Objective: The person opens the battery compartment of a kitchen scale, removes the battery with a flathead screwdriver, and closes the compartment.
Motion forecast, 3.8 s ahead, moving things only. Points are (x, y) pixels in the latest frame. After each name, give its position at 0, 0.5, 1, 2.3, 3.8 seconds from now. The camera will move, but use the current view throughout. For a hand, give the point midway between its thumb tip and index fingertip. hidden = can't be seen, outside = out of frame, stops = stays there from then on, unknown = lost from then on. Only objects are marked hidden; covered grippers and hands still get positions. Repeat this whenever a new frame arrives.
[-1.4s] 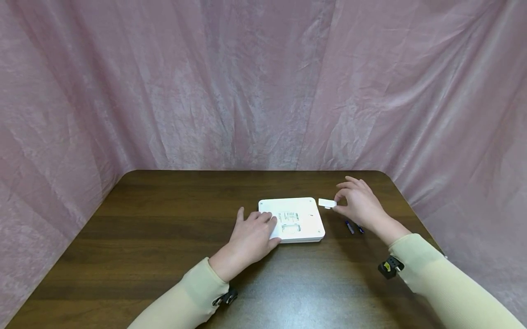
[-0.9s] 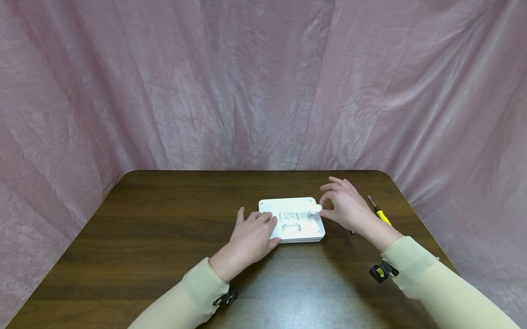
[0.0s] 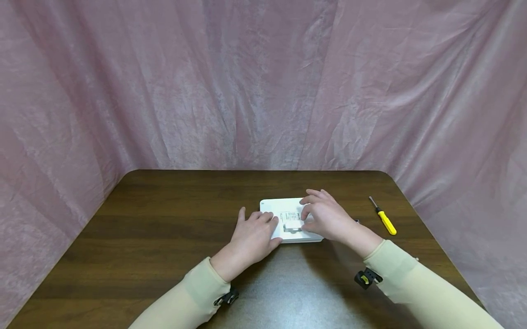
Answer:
right hand: (301, 225) (300, 228) (299, 229) (295, 212) unknown

